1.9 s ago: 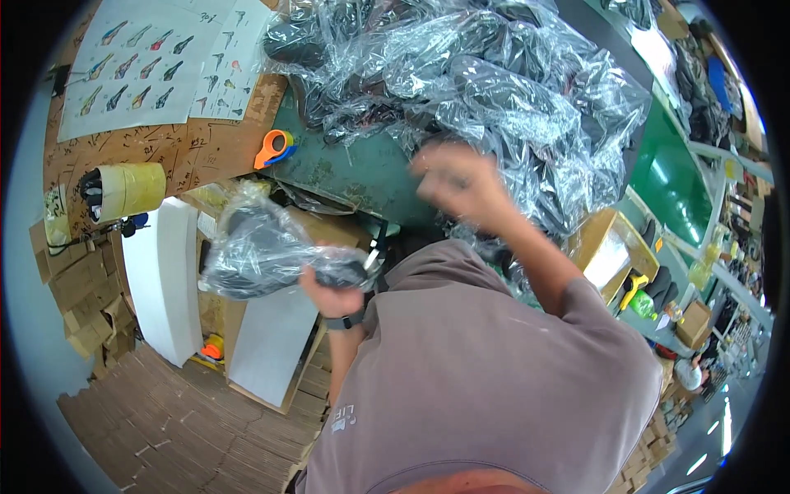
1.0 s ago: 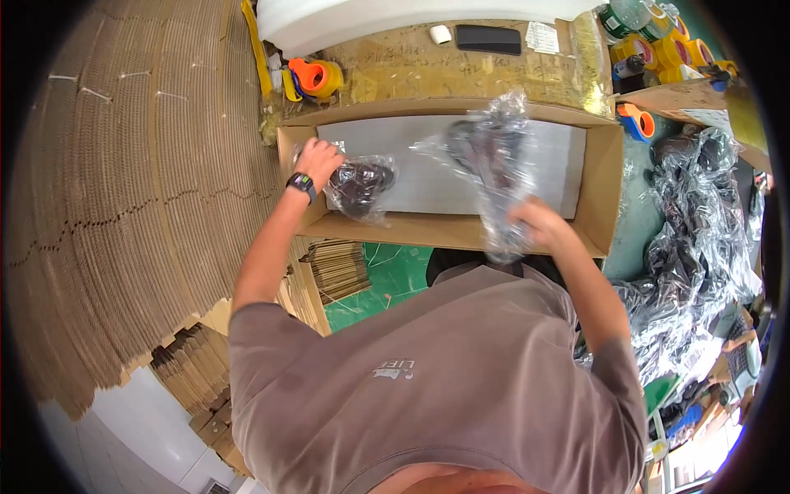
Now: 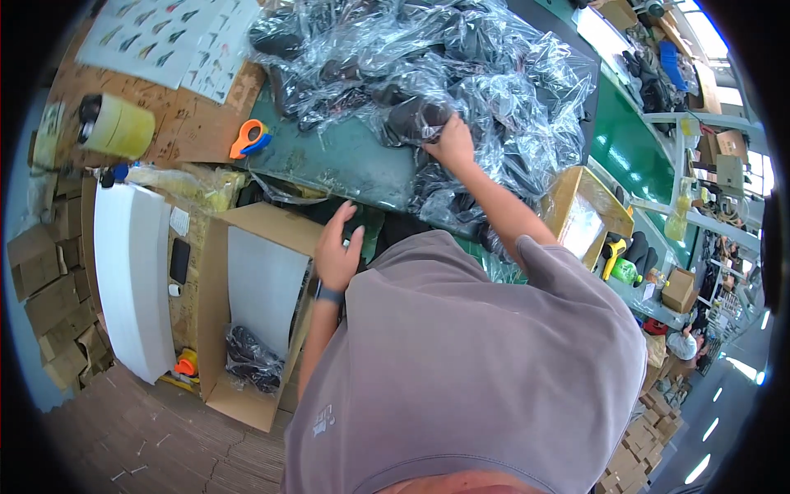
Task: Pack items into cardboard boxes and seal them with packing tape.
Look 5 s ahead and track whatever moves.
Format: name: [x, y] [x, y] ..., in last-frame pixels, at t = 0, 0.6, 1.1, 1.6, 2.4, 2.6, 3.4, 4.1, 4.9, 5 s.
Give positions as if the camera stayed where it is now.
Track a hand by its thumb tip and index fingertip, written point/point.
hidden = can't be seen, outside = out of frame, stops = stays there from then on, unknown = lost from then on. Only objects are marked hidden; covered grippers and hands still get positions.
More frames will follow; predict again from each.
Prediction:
plastic-wrapped black bike saddle: [417, 121] [377, 190] [284, 298] [276, 333] [260, 334] stops
plastic-wrapped black bike saddle: hidden [460, 128] [402, 138] [263, 304] stops
plastic-wrapped black bike saddle: hidden hidden hidden hidden [416, 101] [408, 97] [353, 192] [245, 287] [260, 290] [262, 289]
plastic-wrapped black bike saddle: hidden hidden hidden hidden hidden hidden [469, 45] [454, 38] [266, 337] [264, 331]
left hand: [359, 232]/[345, 206] [375, 184]/[385, 175] [274, 341]/[275, 321] [254, 319]/[234, 316] [258, 299]/[229, 287] [312, 257]/[279, 236] [373, 223]/[387, 216] [273, 311]/[261, 295] [264, 287]/[250, 281] [267, 294]/[254, 290]
right hand: [427, 141]/[453, 110] [456, 143]/[477, 124] [409, 150]/[411, 133] [258, 320]/[255, 301] [431, 139]/[445, 124] [424, 123]/[439, 107] [487, 52]/[494, 36] [471, 36]/[489, 25] [264, 336]/[259, 311] [275, 339]/[258, 311]

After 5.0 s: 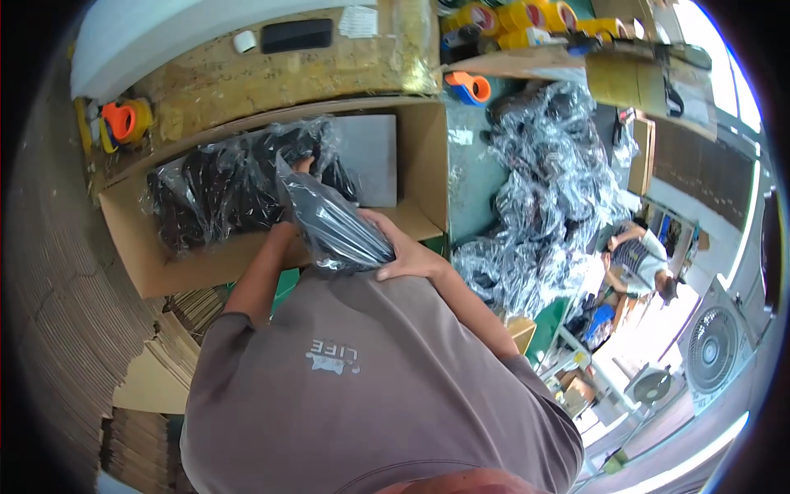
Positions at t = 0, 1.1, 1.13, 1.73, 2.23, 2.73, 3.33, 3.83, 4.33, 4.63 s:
plastic-wrapped black bike saddle: [336, 225] [361, 154] [362, 155] [356, 147] [341, 151] stops
plastic-wrapped black bike saddle: hidden hidden hidden hidden [479, 249] [495, 249] [389, 166] [368, 163] [360, 173] [360, 173]
left hand: [319, 173]/[314, 154] [197, 190]/[167, 199] [196, 191]/[166, 204] [355, 169]/[351, 138] [354, 159]/[341, 128] [361, 179]/[358, 155] [352, 173]/[363, 151] [295, 192]/[287, 162] [315, 175]/[301, 146] [247, 157]/[217, 158]
right hand: [373, 259]/[366, 209] [366, 192]/[367, 186] [364, 191]/[366, 185] [360, 195]/[364, 186] [484, 239]/[475, 246] [505, 236]/[506, 239] [401, 192]/[403, 191] [350, 158]/[354, 132] [367, 173]/[371, 133] [489, 152]/[523, 144]

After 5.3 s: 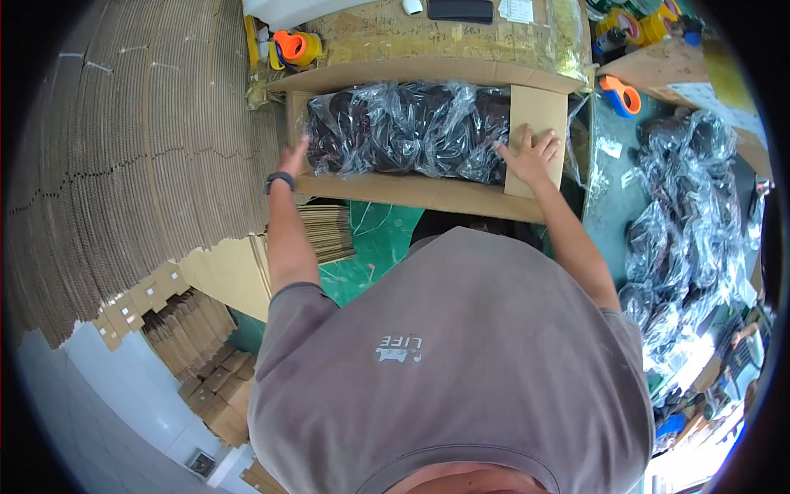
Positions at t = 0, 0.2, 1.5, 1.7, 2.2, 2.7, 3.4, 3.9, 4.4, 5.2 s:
long brown cardboard box: [422, 138] [421, 136] [425, 125] [437, 127] [437, 127] [401, 151] [428, 132] [431, 132] [380, 166] [407, 146]
orange and blue tape dispenser: [621, 96] [621, 96] [621, 96] [621, 96] [611, 125] [424, 86] [423, 212] [531, 212] [440, 215] [300, 145]
left hand: [307, 135]/[299, 144] [340, 146]/[321, 144] [384, 128]/[373, 100] [381, 130]/[372, 101] [383, 128]/[386, 71] [386, 164]/[382, 112] [397, 130]/[399, 82] [395, 190]/[398, 179] [405, 214]/[432, 197] [285, 133]/[291, 135]
right hand: [497, 146]/[534, 124] [485, 216]/[498, 172] [441, 140]/[448, 123] [570, 114]/[571, 114] [591, 121]/[605, 131] [403, 69]/[423, 71] [416, 199]/[429, 189] [529, 204]/[548, 186] [451, 244]/[448, 217] [304, 155]/[304, 144]

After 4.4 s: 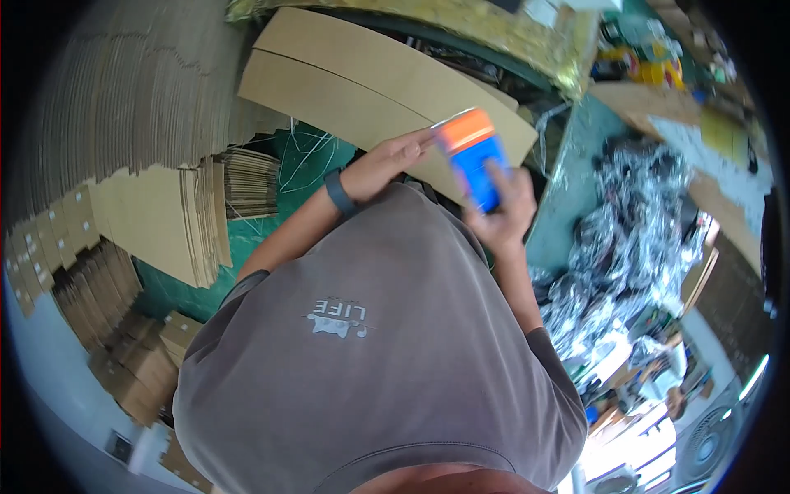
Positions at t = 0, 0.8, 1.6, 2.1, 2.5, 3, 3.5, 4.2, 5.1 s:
long brown cardboard box: [385, 99] [377, 101] [396, 116] [387, 112] [389, 100] stops
orange and blue tape dispenser: [473, 154] [278, 62] [512, 177] [504, 173] [557, 25] outside stops
small white label sticker: hidden hidden hidden hidden hidden hidden [554, 34] [504, 187] [541, 186]
left hand: [425, 147]/[442, 141] [254, 59]/[257, 64] [464, 131]/[453, 100] [443, 148]/[438, 114] [445, 155]/[440, 119] [412, 155]/[425, 124] [414, 152]/[427, 130] [529, 190]/[524, 195] [560, 193]/[556, 194]
right hand: [469, 189]/[487, 156] [284, 75]/[287, 64] [512, 199]/[511, 179] [502, 176]/[505, 171] [554, 43]/[558, 28] outside [550, 23]/[552, 21] [541, 201]/[534, 198] [560, 209]/[558, 214]

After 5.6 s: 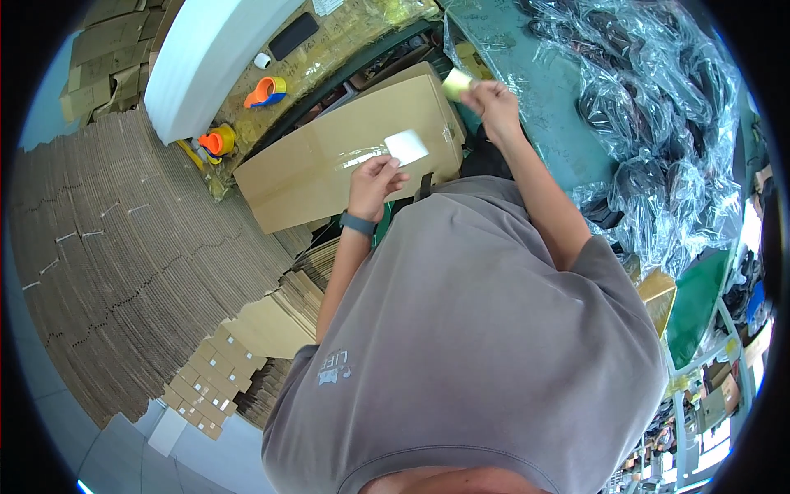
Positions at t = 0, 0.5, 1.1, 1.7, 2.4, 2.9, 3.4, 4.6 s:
long brown cardboard box: [351, 154] [351, 154] [349, 157] [357, 156] [423, 190] [492, 336] [448, 384] [366, 421]
small white label sticker: [405, 147] [453, 155] [424, 94] hidden hidden hidden hidden hidden
left hand: [395, 161]/[396, 158] [434, 165]/[439, 157] [407, 210]/[408, 193] [254, 180]/[248, 193] [272, 134]/[286, 112] [553, 278]/[551, 243] [519, 413]/[534, 401] [396, 438]/[405, 435]
right hand: [476, 84]/[474, 83] [457, 124]/[452, 137] [447, 75]/[465, 74] [447, 115]/[473, 124] [533, 260]/[525, 243] [458, 394]/[462, 381] [381, 373]/[389, 366] [329, 423]/[331, 415]

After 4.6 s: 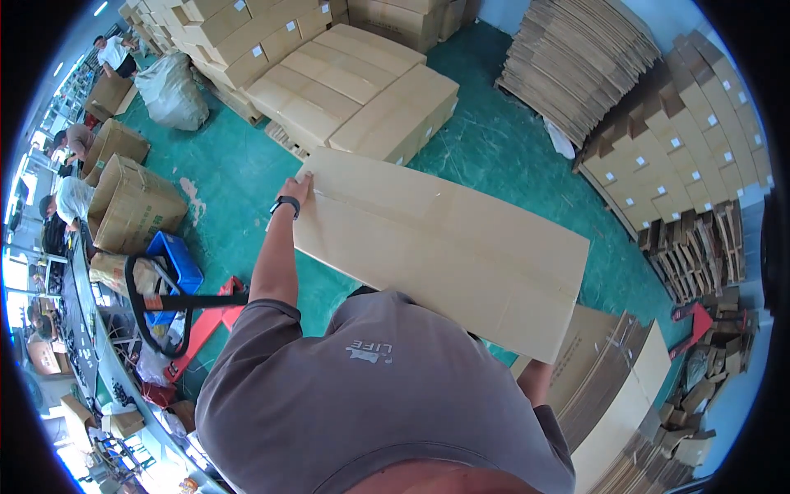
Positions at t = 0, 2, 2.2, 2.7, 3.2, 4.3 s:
long brown cardboard box: [438, 247] [318, 25] [304, 24] [305, 29] [307, 30] hidden
left hand: [308, 171]/[291, 181] [304, 68]/[286, 57] [283, 65]/[268, 53] [287, 66]/[269, 59] [426, 101]/[416, 110] [466, 276]/[470, 276]
right hand: [567, 249]/[552, 250] [368, 23]/[357, 10] [350, 21]/[340, 8] [350, 22]/[340, 10] [431, 89]/[419, 90] [346, 248]/[347, 243]

